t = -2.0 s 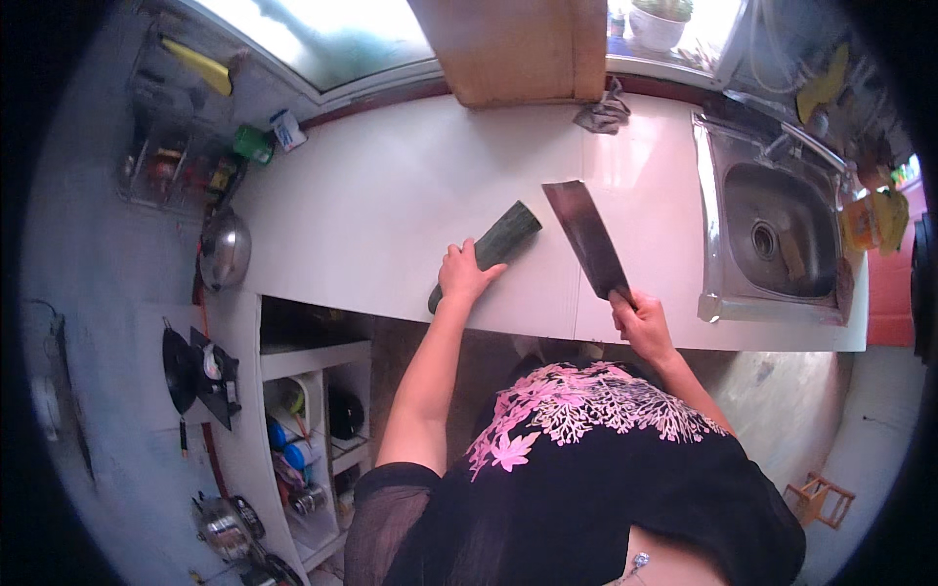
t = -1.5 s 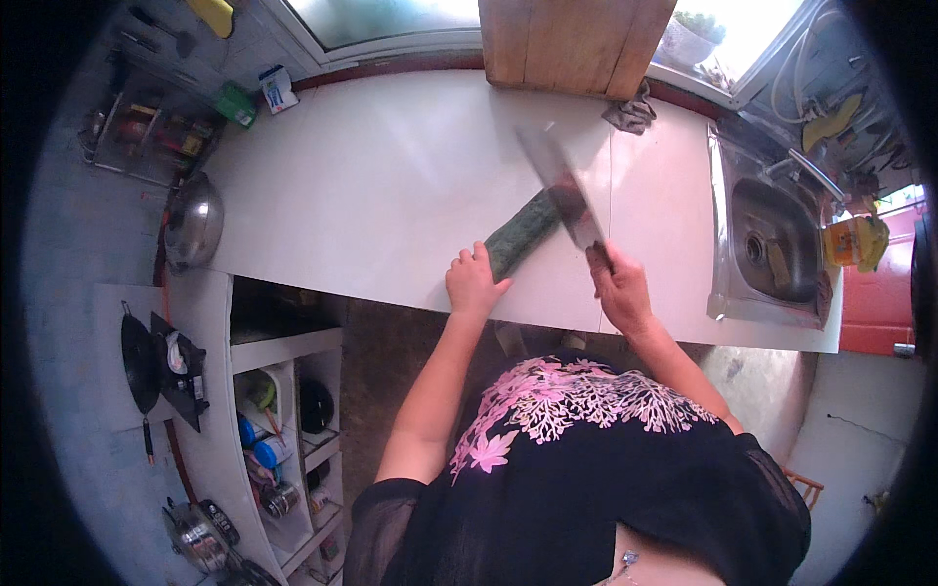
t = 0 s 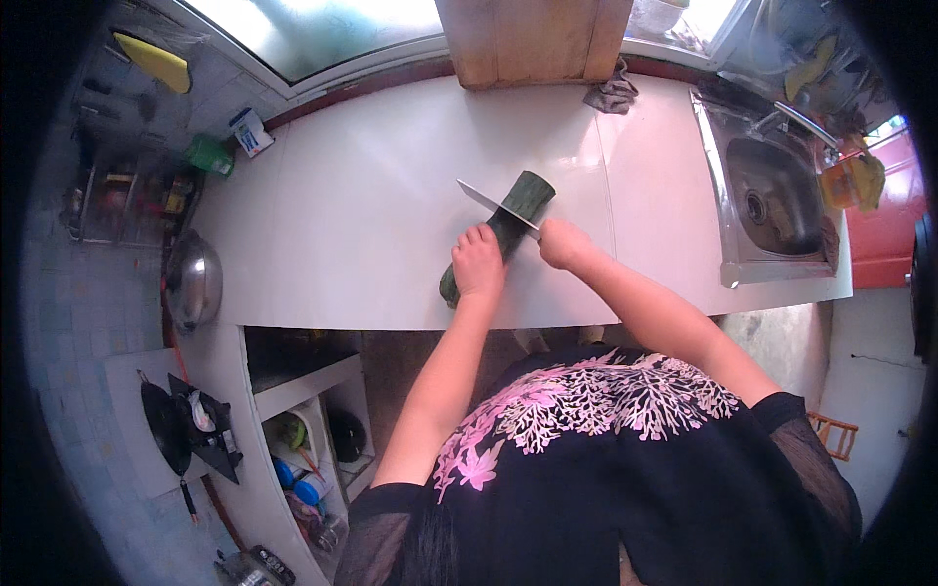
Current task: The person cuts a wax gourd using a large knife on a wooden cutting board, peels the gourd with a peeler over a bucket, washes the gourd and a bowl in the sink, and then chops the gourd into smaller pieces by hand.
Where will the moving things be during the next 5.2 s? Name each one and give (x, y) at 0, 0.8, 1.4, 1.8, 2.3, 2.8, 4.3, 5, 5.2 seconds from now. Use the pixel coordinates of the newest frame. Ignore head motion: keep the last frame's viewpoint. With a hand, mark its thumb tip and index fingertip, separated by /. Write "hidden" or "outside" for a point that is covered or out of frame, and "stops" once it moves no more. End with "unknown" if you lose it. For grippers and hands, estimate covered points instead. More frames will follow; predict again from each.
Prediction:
long dark green wax gourd: (497, 239) (490, 220) (480, 228) (467, 289) (471, 374) hidden hidden hidden hidden
short wax gourd piece: hidden hidden (510, 182) (510, 182) (510, 182) (510, 182) (734, 244) (787, 257) (786, 245)
large steel cleaver: (501, 209) (485, 195) (494, 194) (495, 208) (612, 205) (615, 213) (624, 234) stops
left hand: (503, 265)/(479, 232) (494, 249)/(470, 220) (489, 251)/(464, 215) (478, 277)/(442, 275) (445, 374)/(449, 369) (429, 305)/(428, 301) (593, 258)/(585, 240) (796, 258)/(781, 247) (788, 240)/(777, 231)
right hand: (546, 243)/(548, 245) (529, 232)/(527, 231) (526, 220)/(534, 225) (536, 235)/(538, 233) (647, 239)/(645, 210) (650, 259)/(645, 231) (770, 230)/(736, 217) (818, 262)/(810, 246) (818, 248)/(811, 229)

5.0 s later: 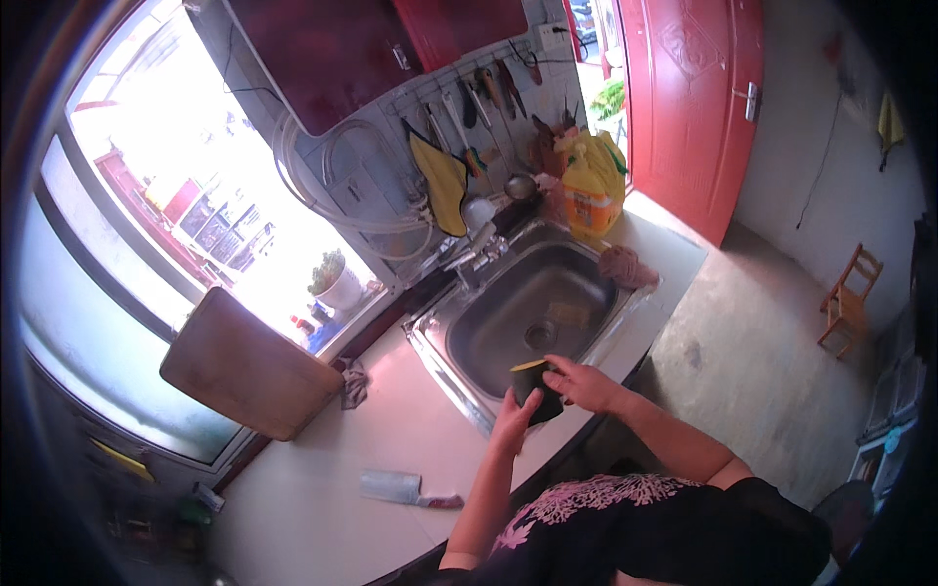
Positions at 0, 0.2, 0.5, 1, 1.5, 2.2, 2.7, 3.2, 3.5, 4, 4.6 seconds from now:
short wax gourd piece: (535, 391) (527, 382) (523, 358) (519, 373) (517, 379) (515, 383) (525, 375) (495, 335) (493, 329) (518, 317) (588, 318)
green Y-shaped peeler: (467, 105) (467, 105) (467, 105) (467, 105) (477, 103) (471, 105) (481, 92) (549, 254) (533, 255) (545, 253) (661, 248)
left hand: (536, 388)/(534, 382) (521, 380)/(523, 372) (503, 360)/(519, 349) (500, 375)/(509, 364) (501, 377)/(508, 370) (497, 381)/(505, 374) (508, 373)/(514, 366) (473, 344)/(485, 318) (462, 341)/(474, 308) (491, 322)/(498, 300) (565, 310)/(579, 295)
right hand: (546, 377)/(546, 357) (533, 367)/(530, 347) (534, 325)/(525, 320) (490, 140)/(497, 136) (479, 131)/(484, 128) (470, 137)/(476, 134) (470, 111)/(485, 100) (562, 283)/(545, 276) (544, 281)/(520, 259) (546, 285)/(529, 263) (651, 285)/(645, 270)

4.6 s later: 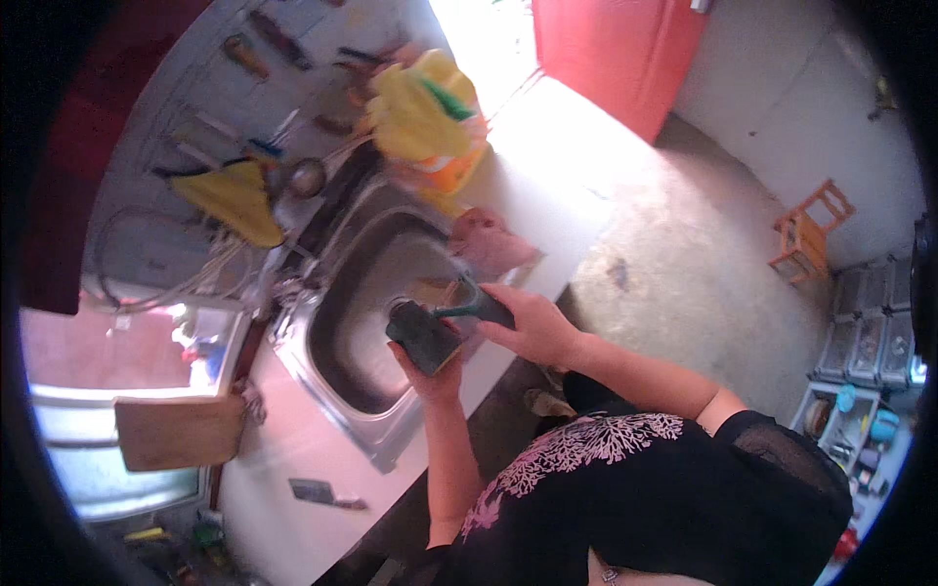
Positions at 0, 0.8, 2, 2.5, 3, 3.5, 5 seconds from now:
short wax gourd piece: (424, 337) (687, 186) (540, 144) (516, 176) (513, 183) (512, 183) (501, 200)
green Y-shaped peeler: (478, 305) (745, 142) (526, 106) (514, 156) (508, 162) (508, 162) (519, 169)
left hand: (385, 345)/(407, 311) (665, 176)/(675, 170) (523, 148)/(524, 148) (507, 180)/(503, 177) (503, 187)/(498, 186) (502, 187)/(498, 185) (494, 207)/(493, 201)
right hand: (482, 329)/(482, 292) (742, 164)/(735, 153) (535, 116)/(522, 112) (520, 161)/(507, 157) (514, 167)/(501, 162) (515, 168)/(502, 161) (524, 171)/(517, 172)

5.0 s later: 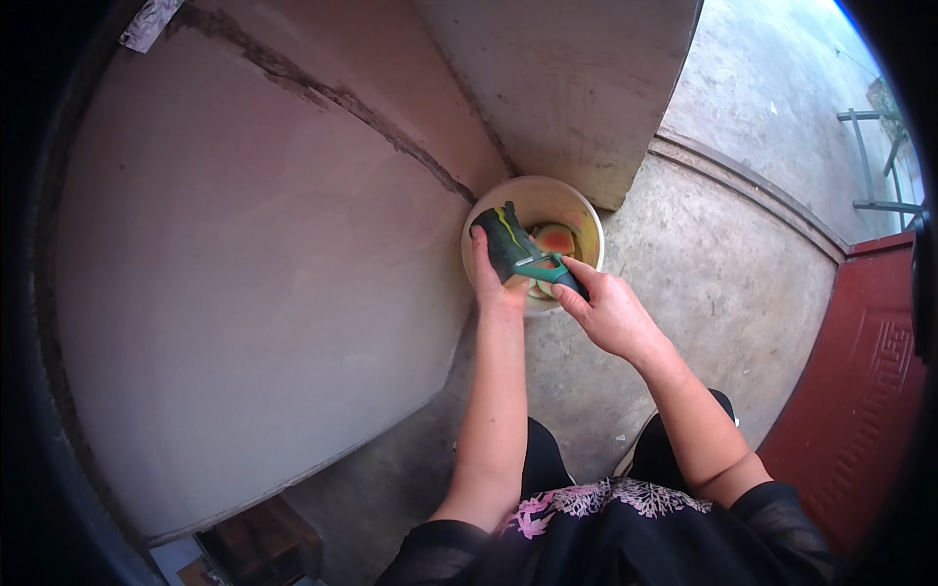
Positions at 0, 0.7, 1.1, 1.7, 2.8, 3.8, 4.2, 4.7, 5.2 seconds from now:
short wax gourd piece: (504, 242) (535, 264) (530, 269) (527, 271) (529, 264) (530, 247) (529, 253) (495, 244) (529, 249)
green Y-shaped peeler: (554, 272) (566, 236) (556, 243) (552, 245) (547, 243) (551, 236) (545, 242) (536, 278) (560, 235)
left hand: (468, 232)/(499, 225) (492, 238)/(521, 227) (490, 238)/(521, 226) (490, 238)/(518, 227) (493, 233)/(518, 222) (498, 226)/(516, 217) (500, 231)/(519, 222) (458, 234)/(486, 224) (489, 227)/(519, 218)
right hand: (560, 289)/(569, 265) (566, 259)/(581, 218) (557, 268)/(575, 223) (553, 270)/(572, 227) (549, 264)/(569, 225) (553, 254)/(570, 222) (548, 261)/(567, 225) (543, 300)/(556, 264) (562, 253)/(579, 218)

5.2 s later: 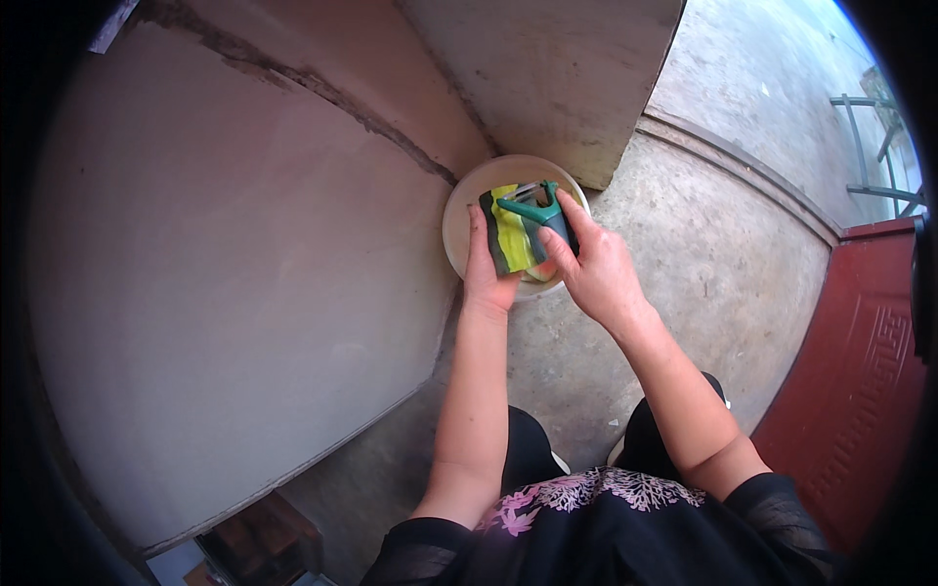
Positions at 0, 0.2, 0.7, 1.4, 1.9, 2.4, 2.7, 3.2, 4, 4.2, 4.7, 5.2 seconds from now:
short wax gourd piece: (513, 231) (526, 239) (522, 240) (486, 228) (468, 234) (514, 238) (509, 239) (478, 233) (522, 243) (518, 243) (486, 232) (496, 227)
green Y-shaped peeler: (545, 215) (548, 212) (542, 217) (521, 261) (542, 256) (533, 221) (532, 230) (529, 251) (542, 219) (536, 222) (520, 257) (534, 224)
left hand: (470, 209)/(502, 199) (487, 210)/(514, 200) (489, 209)/(512, 198) (454, 216)/(479, 206) (434, 220)/(461, 209) (481, 213)/(498, 205) (476, 216)/(495, 207) (447, 218)/(475, 209) (485, 212)/(517, 204) (477, 214)/(513, 205) (455, 213)/(488, 205) (463, 206)/(492, 198)
right hand: (547, 234)/(565, 198) (550, 231)/(570, 193) (544, 240)/(566, 197) (529, 281)/(543, 241) (545, 277)/(561, 240) (541, 238)/(560, 206) (537, 247)/(557, 214) (534, 269)/(553, 232) (545, 238)/(566, 203) (538, 244)/(562, 203) (528, 278)/(544, 238) (540, 241)/(557, 208)

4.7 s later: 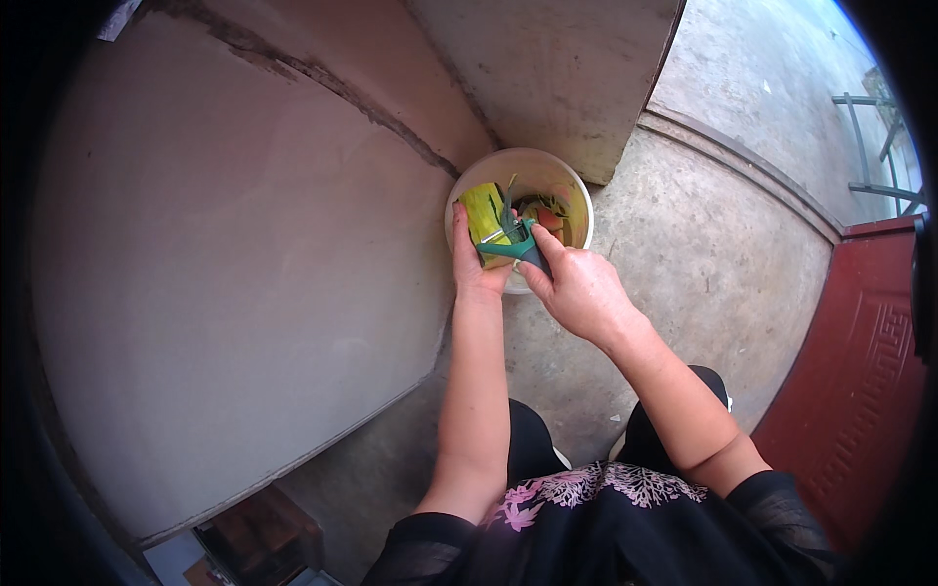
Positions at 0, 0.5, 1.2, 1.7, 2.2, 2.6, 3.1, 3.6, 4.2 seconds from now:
short wax gourd piece: (488, 224) (498, 219) (487, 217) (497, 221) (525, 232) (520, 231) (467, 223) (525, 228) (521, 230)
green Y-shaped peeler: (522, 248) (536, 215) (525, 253) (540, 212) (547, 206) (538, 212) (535, 251) (549, 202) (539, 208)
left hand: (457, 205)/(490, 198) (465, 198)/(494, 191) (453, 205)/(480, 195) (455, 203)/(494, 191) (499, 201)/(522, 195) (490, 203)/(516, 197) (434, 209)/(467, 197) (488, 200)/(524, 194) (480, 204)/(517, 195)
right hand: (529, 269)/(545, 229) (541, 232)/(559, 200) (535, 271)/(547, 236) (545, 230)/(562, 199) (550, 223)/(569, 189) (542, 234)/(562, 197) (543, 270)/(559, 234) (553, 219)/(571, 187) (541, 231)/(563, 192)

